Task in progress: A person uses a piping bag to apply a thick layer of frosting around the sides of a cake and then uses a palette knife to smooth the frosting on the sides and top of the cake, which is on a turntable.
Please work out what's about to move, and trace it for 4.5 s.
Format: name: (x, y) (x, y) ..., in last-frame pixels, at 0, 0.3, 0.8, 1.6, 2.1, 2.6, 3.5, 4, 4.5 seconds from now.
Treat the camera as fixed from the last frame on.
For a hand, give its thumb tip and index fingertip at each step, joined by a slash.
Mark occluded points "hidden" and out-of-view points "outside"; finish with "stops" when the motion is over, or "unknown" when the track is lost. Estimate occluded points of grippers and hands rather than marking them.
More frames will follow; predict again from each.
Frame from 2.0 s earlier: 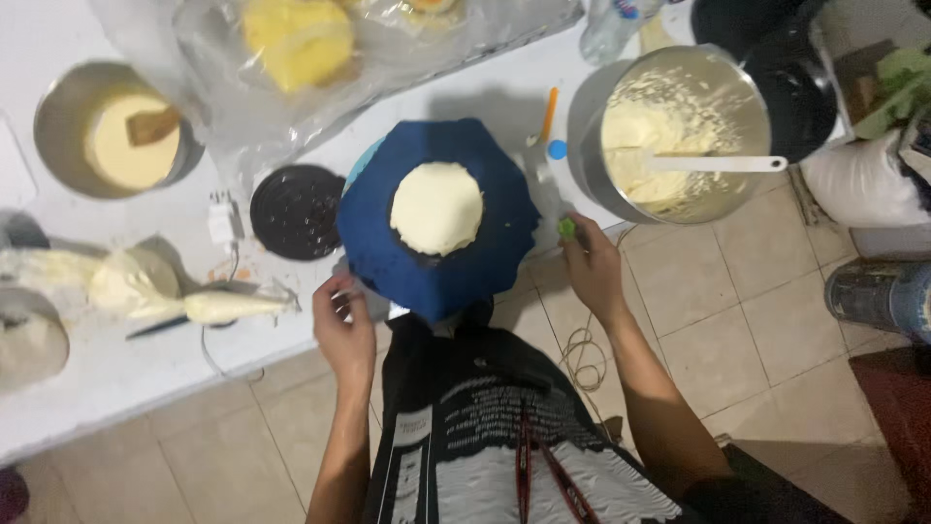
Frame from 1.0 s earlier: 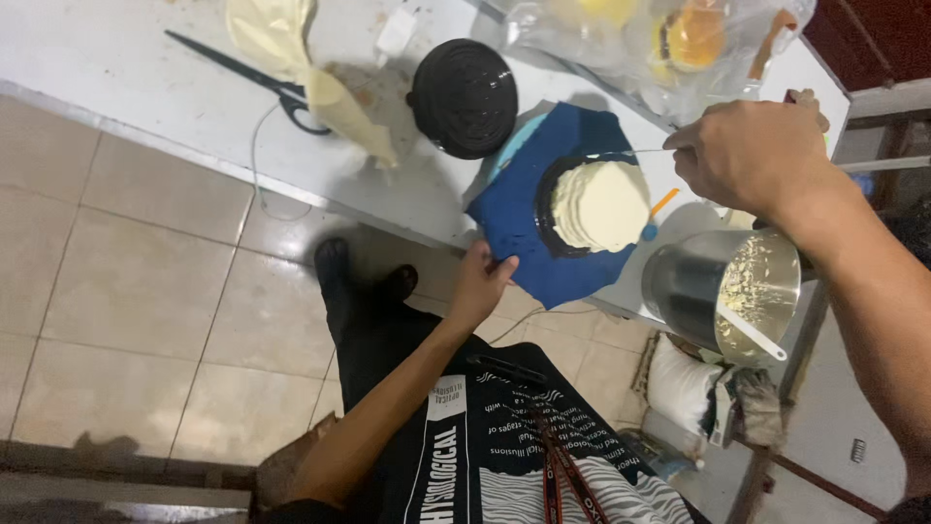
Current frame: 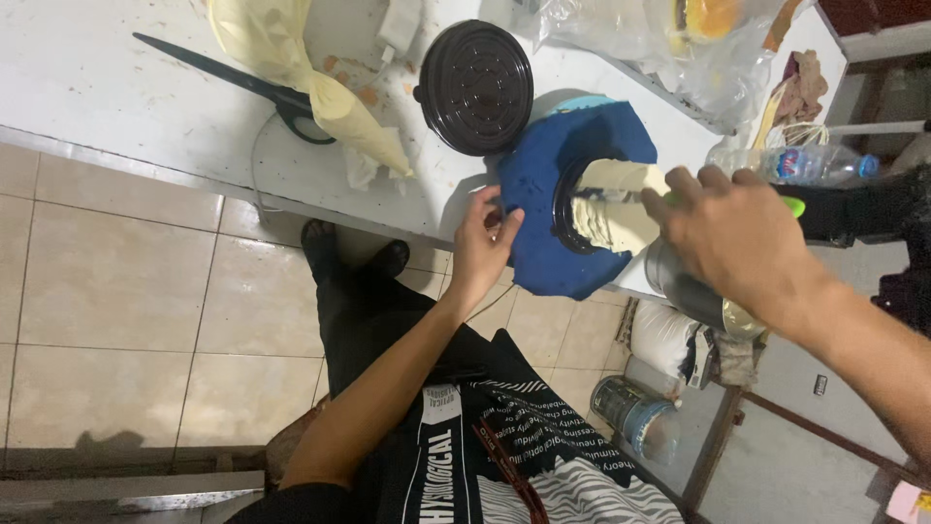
green-handled palette knife: (662, 198) (682, 165) (655, 201) (664, 176) (666, 179) (659, 190) (668, 181) (663, 177) (655, 188)
left hand: (518, 211)/(501, 189) (525, 245)/(513, 230) (517, 210)/(495, 179) (521, 236)/(502, 201) (525, 249)/(508, 251) (517, 223)/(508, 230) (517, 235)/(500, 206) (523, 247)/(500, 221) (523, 249)/(501, 225)
right hand: (669, 233)/(655, 198) (695, 177)/(685, 166) (679, 221)/(653, 204) (679, 203)/(678, 183) (686, 191)/(659, 177) (684, 214)/(654, 182) (688, 194)/(671, 170) (685, 193)/(669, 185) (669, 228)/(653, 187)

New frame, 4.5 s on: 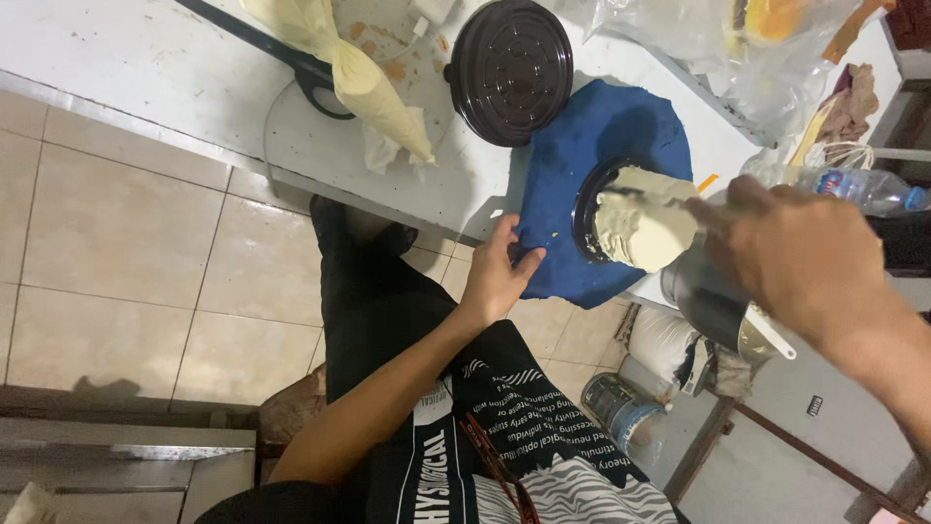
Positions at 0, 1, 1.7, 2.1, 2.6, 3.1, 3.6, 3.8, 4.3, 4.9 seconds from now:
green-handled palette knife: (695, 205) (682, 235) (689, 230) (687, 231) (681, 239) (712, 177) (683, 229) (707, 192) (700, 197) (692, 214)
left hand: (542, 251)/(521, 222) (544, 249)/(534, 239) (546, 235)/(531, 227) (543, 229)/(528, 232) (540, 224)/(530, 202) (548, 259)/(530, 237) (544, 212)/(508, 163) (549, 253)/(534, 235) (540, 227)/(529, 206) (548, 193)/(523, 144)
right hand: (705, 250)/(693, 203) (709, 264)/(668, 227) (703, 253)/(682, 224) (704, 249)/(687, 234) (707, 271)/(678, 234) (737, 200)/(731, 181) (711, 269)/(674, 226) (729, 225)/(692, 189) (727, 224)/(692, 188) (701, 254)/(690, 207)

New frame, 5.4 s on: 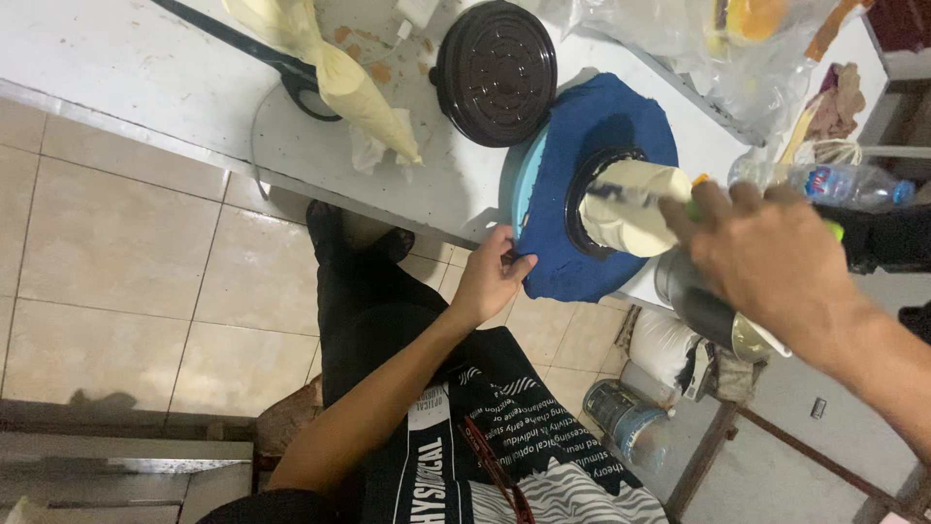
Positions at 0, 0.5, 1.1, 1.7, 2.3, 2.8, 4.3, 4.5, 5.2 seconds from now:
green-handled palette knife: (678, 205) (688, 176) (684, 197) (680, 215) (674, 228) (675, 243) (679, 229) (673, 259) (667, 244)
left hand: (534, 257)/(526, 243) (534, 253)/(521, 234) (538, 251)/(531, 234) (540, 235)/(522, 223) (531, 207)/(514, 177) (536, 238)/(525, 239) (534, 240)/(519, 204) (530, 209)/(510, 164) (531, 253)/(515, 238)
right hand: (692, 234)/(674, 197) (699, 211)/(689, 176) (712, 225)/(673, 191) (720, 236)/(670, 208) (711, 245)/(670, 221) (689, 268)/(661, 237) (720, 250)/(669, 222) (700, 286)/(667, 260) (699, 261)/(678, 254)

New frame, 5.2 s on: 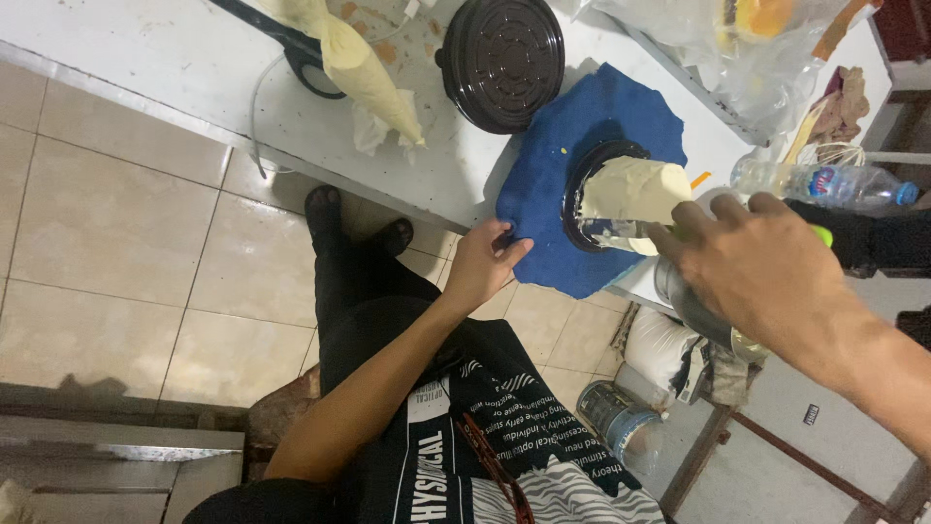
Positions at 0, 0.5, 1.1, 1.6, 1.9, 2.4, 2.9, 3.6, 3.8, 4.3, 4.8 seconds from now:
green-handled palette knife: (669, 233) (673, 205) (695, 161) (669, 211) (675, 200) (672, 220) (671, 212) (670, 215) (670, 218) (668, 227) (668, 229)
left hand: (531, 243)/(515, 229) (527, 228)/(514, 228) (533, 251)/(521, 233) (531, 216)/(520, 201) (532, 230)/(513, 236) (534, 229)/(527, 222) (537, 187)/(519, 146) (539, 247)/(524, 246) (528, 197)/(517, 172) (534, 202)/(514, 186) (538, 227)/(520, 215)
right hand: (701, 250)/(680, 243) (673, 241)/(681, 213) (727, 175)/(712, 173) (699, 236)/(666, 217) (695, 244)/(665, 191) (701, 240)/(664, 217) (701, 235)/(672, 218) (700, 235)/(676, 225) (702, 241)/(670, 220) (699, 256)/(669, 230) (694, 258)/(667, 234)

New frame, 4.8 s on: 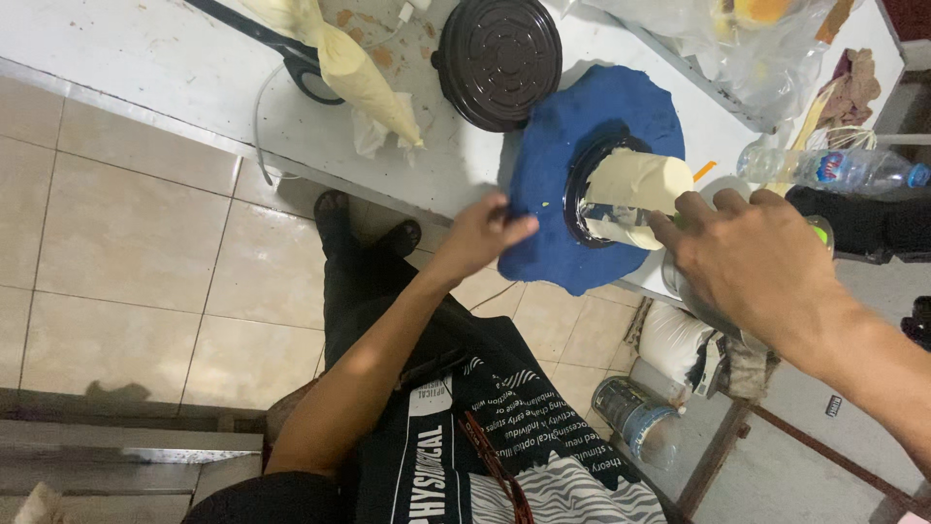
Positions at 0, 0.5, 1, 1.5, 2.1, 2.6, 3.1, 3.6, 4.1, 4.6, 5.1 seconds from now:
green-handled palette knife: (666, 220) (662, 217) (662, 216) (663, 213) (668, 217) (672, 222) (674, 225) (702, 268) (675, 310) (718, 309) (765, 369)
round black plastic lid: (499, 61) (499, 61) (499, 61) (499, 61) (499, 61) (499, 61) (499, 61) (499, 61) (514, 53) (502, 16) (487, 14)
left hand: (536, 221)/(520, 210) (544, 242)/(526, 248) (535, 225)/(518, 226) (523, 186)/(517, 170) (547, 241)/(542, 229) (542, 215)/(532, 213) (531, 195)/(510, 171) (534, 192)/(518, 172) (517, 136)/(532, 92) (531, 58)/(515, 20) (722, 310)/(745, 309)
right hand: (693, 248)/(665, 224) (689, 249)/(670, 224) (694, 242)/(662, 221) (692, 248)/(664, 220) (699, 248)/(665, 221) (707, 254)/(675, 230) (708, 252)/(679, 239) (744, 315)/(712, 267) (665, 341)/(665, 322) (701, 343)/(723, 330) (752, 398)/(775, 383)

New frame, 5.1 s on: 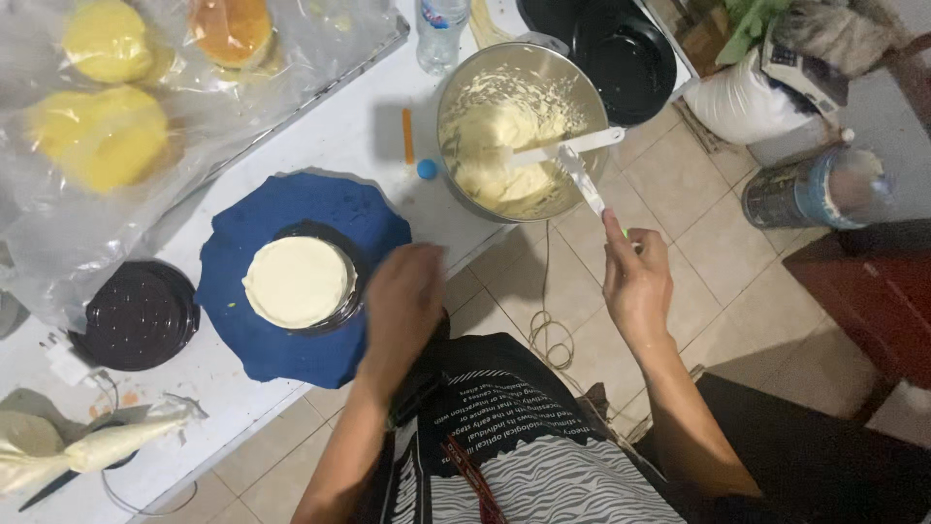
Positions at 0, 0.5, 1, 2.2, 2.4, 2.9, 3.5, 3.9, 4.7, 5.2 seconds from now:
green-handled palette knife: (599, 207) (600, 233) (473, 268) (426, 222) stops
turntable covered with blue cloth: (303, 278) (303, 278) (303, 278) (303, 278) (303, 278) (303, 278) (328, 269) (319, 269) (322, 272) (326, 273)
small frosted cake on black base: (300, 279) (300, 279) (300, 279) (300, 279) (300, 279) (300, 279) (322, 264) (316, 267) stops
piping bag of frosting: (51, 454) (51, 454) (51, 454) outside (29, 327) (557, 377) (469, 298) (474, 284) stops
left hand: (435, 271)/(445, 251) (487, 289)/(496, 272) (294, 388)/(300, 368) outside outside (124, 448)/(104, 435) (227, 278)/(216, 264) (238, 315)/(216, 297) (314, 397)/(302, 372) (304, 391)/(284, 374)
right hand: (613, 246)/(606, 218) (615, 257)/(597, 246) (479, 311)/(485, 281) outside outside (558, 359)/(540, 336) (482, 265)/(454, 291) (476, 241)/(456, 272) (480, 249)/(458, 281) (476, 251)/(458, 279)

